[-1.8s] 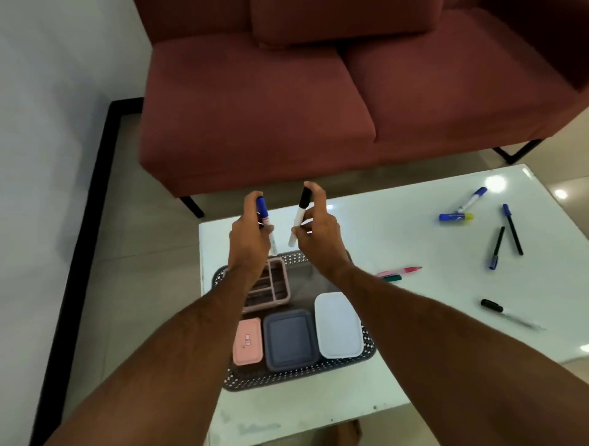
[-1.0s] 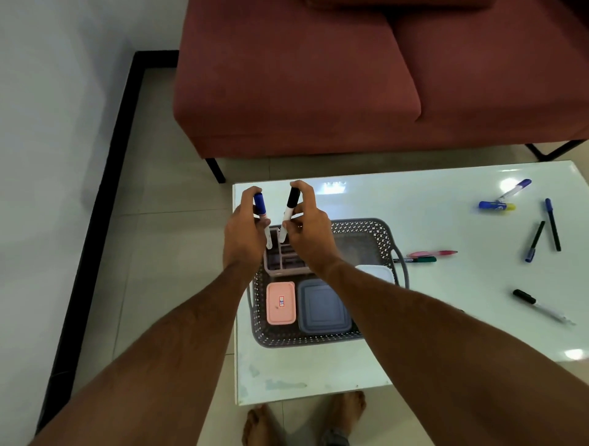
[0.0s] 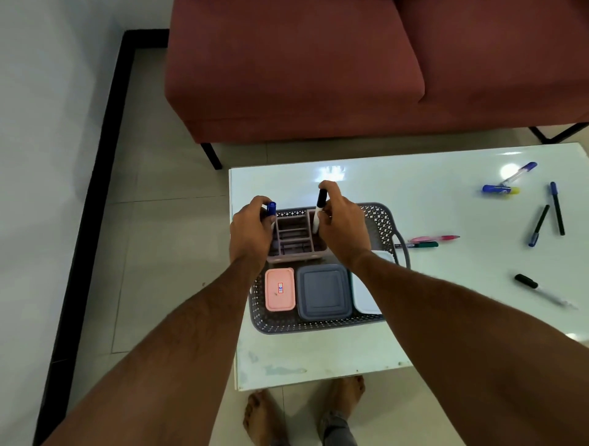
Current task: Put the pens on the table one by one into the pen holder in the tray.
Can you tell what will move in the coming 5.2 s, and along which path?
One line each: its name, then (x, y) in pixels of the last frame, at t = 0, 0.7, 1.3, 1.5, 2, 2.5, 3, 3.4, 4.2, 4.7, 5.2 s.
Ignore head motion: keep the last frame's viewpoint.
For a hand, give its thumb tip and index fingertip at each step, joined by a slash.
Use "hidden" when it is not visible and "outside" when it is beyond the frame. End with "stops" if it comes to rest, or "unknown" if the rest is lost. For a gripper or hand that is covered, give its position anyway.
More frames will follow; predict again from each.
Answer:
white marker with black cap: (319, 209) (320, 244) stops
white marker with black cap: (544, 291) (544, 291) (544, 291) (544, 291) (544, 291) (544, 291) (552, 294) (550, 272) (512, 246) (433, 199) (300, 197)
white marker with blue cap: (518, 174) (518, 174) (518, 174) (518, 174) (518, 174) (518, 174) (521, 175) (518, 178) (548, 168) (462, 152) (341, 163)
left hand: (271, 215)/(270, 203) (272, 221)/(262, 211) (303, 190)/(292, 173) (365, 188)/(359, 167) (495, 207)/(493, 193) (547, 259)/(537, 248) (530, 279)/(535, 275) (535, 268)/(538, 260) (522, 225)/(519, 216) (437, 173)/(437, 166) (295, 162)/(297, 151)
right hand: (326, 210)/(322, 187) (337, 214)/(330, 199) (388, 222)/(379, 209) (430, 226)/(422, 209) (547, 234)/(536, 217) (560, 204)/(554, 187) (530, 182)/(524, 166) (525, 176)/(522, 177) (551, 177)/(586, 142) (464, 160)/(495, 116) (341, 175)/(360, 124)

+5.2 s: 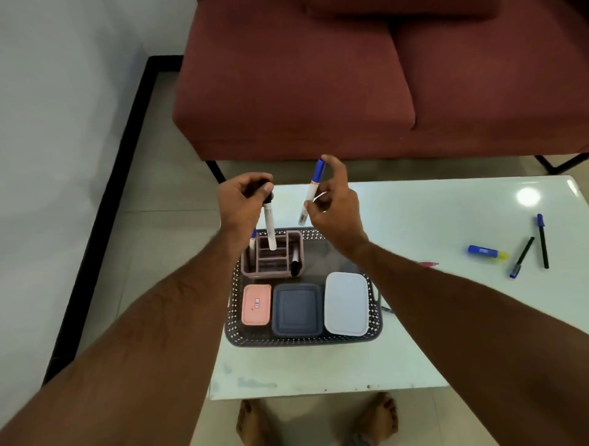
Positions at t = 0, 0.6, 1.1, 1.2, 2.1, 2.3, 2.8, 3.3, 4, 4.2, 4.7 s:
white marker with black cap: (269, 221) (243, 243) (242, 258) (244, 262) (251, 270) stops
white marker with blue cap: (312, 190) (297, 227) (294, 251) (294, 253) stops
black pen with dark blue cap: (522, 257) (522, 257) (522, 257) (522, 257) (522, 257) (522, 257) (522, 257) (522, 257) (530, 246) (530, 248) (508, 225)
black pen with bright blue cap: (543, 241) (543, 241) (543, 241) (543, 241) (543, 241) (543, 241) (543, 241) (543, 241) (545, 231) (545, 231) (535, 217)
left hand: (267, 189)/(269, 179) (239, 226)/(238, 216) (254, 262)/(256, 255) (259, 262)/(260, 258) (288, 246)/(266, 229) (343, 221)/(324, 202) (441, 232)/(440, 220) (512, 246)/(505, 250) (526, 258)/(519, 254) (525, 257)/(520, 255) (523, 241)/(512, 232)
right hand: (307, 203)/(325, 158) (298, 229)/(299, 205) (305, 258)/(303, 255) (306, 264)/(305, 259) (366, 257)/(367, 256) (396, 248)/(397, 248) (510, 247)/(509, 246) (577, 256)/(571, 248) (552, 248)/(550, 247) (553, 249)/(551, 247) (539, 233)/(541, 223)

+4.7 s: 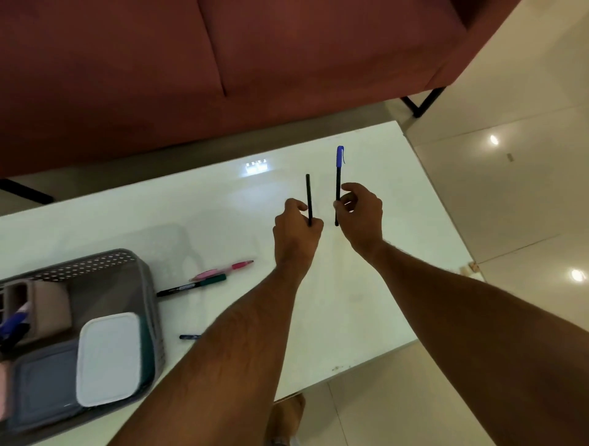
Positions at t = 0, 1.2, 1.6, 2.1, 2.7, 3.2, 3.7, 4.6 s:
black pen with dark blue cap: (309, 200) outside outside outside outside stops
black pen with bright blue cap: (339, 184) outside outside outside outside stops
black pen with green cap: (191, 285) (191, 285) (191, 285) (191, 285) (191, 285) (191, 285) (191, 285) (217, 271)
pink pen: (223, 270) (223, 270) (223, 270) (223, 270) (223, 270) (223, 270) (223, 270) (223, 254)
left hand: (318, 218)/(307, 210) outside outside outside outside outside (133, 259)/(134, 252) (201, 277)/(204, 265)
right hand: (339, 204)/(341, 191) outside outside outside outside (19, 285)/outside (218, 244)/(207, 239) (240, 257)/(235, 256)

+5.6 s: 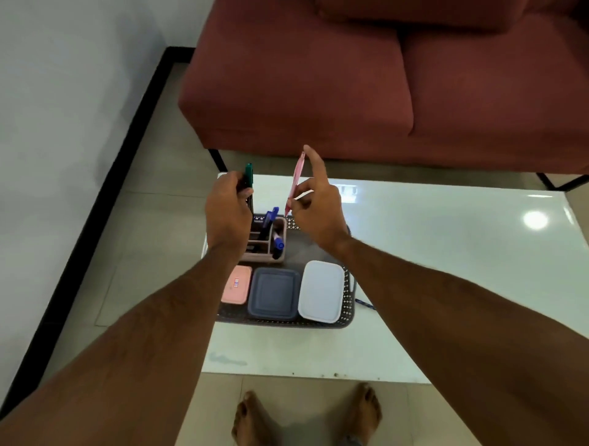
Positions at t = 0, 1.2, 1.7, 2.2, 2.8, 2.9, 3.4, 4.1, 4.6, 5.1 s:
black pen with green cap: (249, 186) (244, 223) (241, 232) (238, 240) stops
pink pen: (295, 181) hidden (266, 243) stops
blue patterned pen: (364, 303) (364, 303) (364, 303) (364, 303) (386, 317) (386, 318) (398, 291) (315, 181) (258, 194) (253, 208)
left hand: (241, 190)/(244, 179) (251, 236)/(246, 231) (247, 237)/(242, 220) (365, 250)/(368, 237) (388, 311)/(392, 299) (388, 313)/(392, 300) (397, 294)/(396, 289) (306, 195)/(306, 190) (249, 201)/(250, 197) (244, 203)/(246, 192)
right hand: (289, 205)/(308, 149) (261, 237)/(258, 228) (267, 235)/(270, 227) (391, 245)/(389, 244) (412, 326)/(407, 308) (414, 327)/(407, 310) (430, 295)/(419, 288) (317, 183)/(322, 165) (260, 195)/(253, 178) (260, 207)/(251, 193)

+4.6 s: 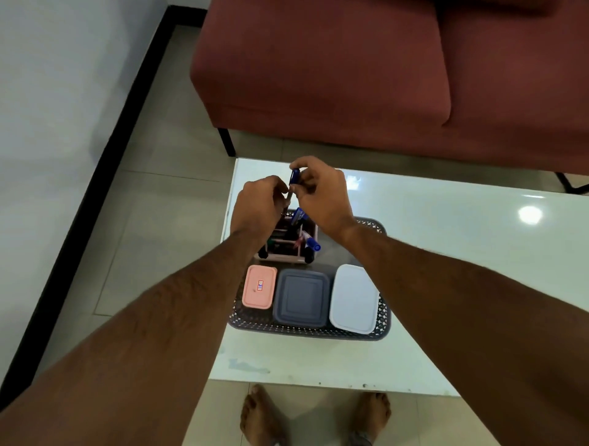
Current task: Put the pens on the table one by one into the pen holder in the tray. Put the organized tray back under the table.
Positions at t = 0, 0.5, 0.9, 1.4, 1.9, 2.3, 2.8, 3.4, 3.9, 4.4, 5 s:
white marker with blue cap: (263, 208) (263, 208) (263, 208) (263, 208) (263, 208) (260, 209) (256, 212) (251, 255) (246, 349) (238, 407) outside
white marker with black cap: (309, 253) (309, 253) (309, 253) (309, 253) (309, 253) (308, 253) (307, 258) (315, 313) (322, 418) outside outside
white marker with black cap: (263, 253) (263, 253) (263, 253) (263, 253) (263, 253) (262, 249) (258, 254) (257, 316) (254, 428) outside outside
white marker with blue cap: (311, 243) (311, 243) (311, 243) (311, 243) (311, 243) (311, 240) (309, 245) (317, 295) (322, 397) outside outside
black pen with dark blue cap: (296, 220) (296, 220) (296, 220) (296, 220) (296, 220) (295, 219) (292, 222) (296, 265) (297, 358) (292, 415) outside
black pen with bright blue cap: (302, 214) (302, 214) (302, 214) (302, 214) (302, 214) (305, 215) (303, 219) (307, 267) (312, 369) (307, 433) outside
black pen with green cap: (269, 239) (269, 239) (269, 239) (269, 239) (269, 239) (268, 236) (263, 241) (262, 298) (261, 407) outside outside
pink pen: (299, 242) (299, 242) (299, 242) (299, 242) (299, 242) (298, 241) (296, 245) (302, 300) (305, 410) outside outside
blue patterned pen: (292, 188) (284, 202) (283, 206) (283, 206) (283, 206) (285, 205) (281, 209) (265, 258) (264, 363) (254, 426) outside
grey perforated plastic tray: (309, 274) (309, 274) (309, 274) (309, 274) (309, 274) (310, 272) (309, 278) (316, 338) outside outside outside
left hand: (284, 196)/(285, 191) (277, 197)/(279, 184) (277, 196)/(273, 184) (252, 199)/(244, 181) (231, 243)/(231, 233) (236, 257)/(239, 249) (229, 264)/(236, 256) (222, 318)/(228, 305) (216, 425)/(224, 414) outside outside
right hand: (298, 190)/(293, 171) (294, 203)/(284, 186) (300, 193)/(301, 184) (354, 207)/(365, 192) (377, 253)/(388, 240) (380, 272)/(379, 260) (389, 280)/(376, 273) (410, 334)/(402, 317) outside/(411, 444) outside outside

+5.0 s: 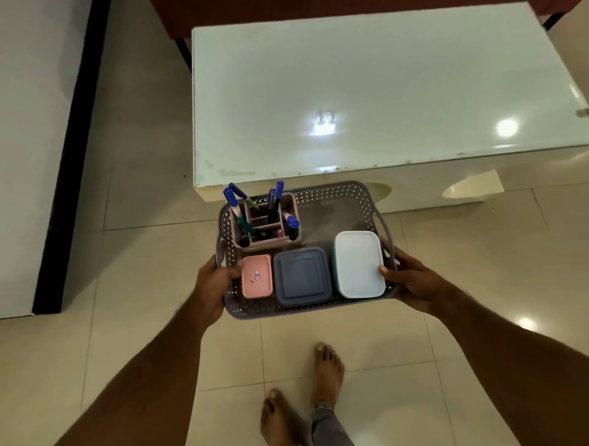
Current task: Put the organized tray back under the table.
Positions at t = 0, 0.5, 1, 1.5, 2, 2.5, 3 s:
white marker with blue cap: (233, 202) (243, 208) (251, 214) (255, 205) hidden hidden hidden
white marker with black cap: (245, 240) (253, 242) (261, 244) (264, 232) hidden hidden hidden
white marker with blue cap: (292, 221) (294, 227) (298, 230) (299, 218) (298, 200) hidden hidden
black pen with dark blue cap: (271, 202) (276, 210) (281, 216) (283, 204) hidden hidden hidden
black pen with bright blue cap: (278, 196) (284, 204) (287, 209) (289, 199) (292, 194) hidden hidden
black pen with green cap: (246, 225) (255, 231) (262, 233) (266, 221) (267, 204) hidden hidden
pink pen: (280, 233) (270, 239) (269, 242) (272, 229) hidden hidden hidden
blue patterned pen: (244, 196) (253, 204) (261, 211) (265, 203) hidden hidden hidden
grey perforated plastic tray: (305, 249) (300, 255) (303, 254) (306, 239) (301, 221) (299, 208) (295, 204)
left hand: (243, 271)/(243, 253) (244, 286)/(246, 256) (253, 287)/(254, 256) (259, 271)/(261, 248) (266, 242)/(264, 224) (267, 225)/(265, 211) (264, 214)/(261, 203)
right hand: (380, 275)/(374, 242) (362, 279)/(361, 251) (359, 287)/(361, 250) (360, 272)/(362, 244) (353, 250)/(354, 224) (342, 227)/(346, 210) (341, 204)/(339, 198)

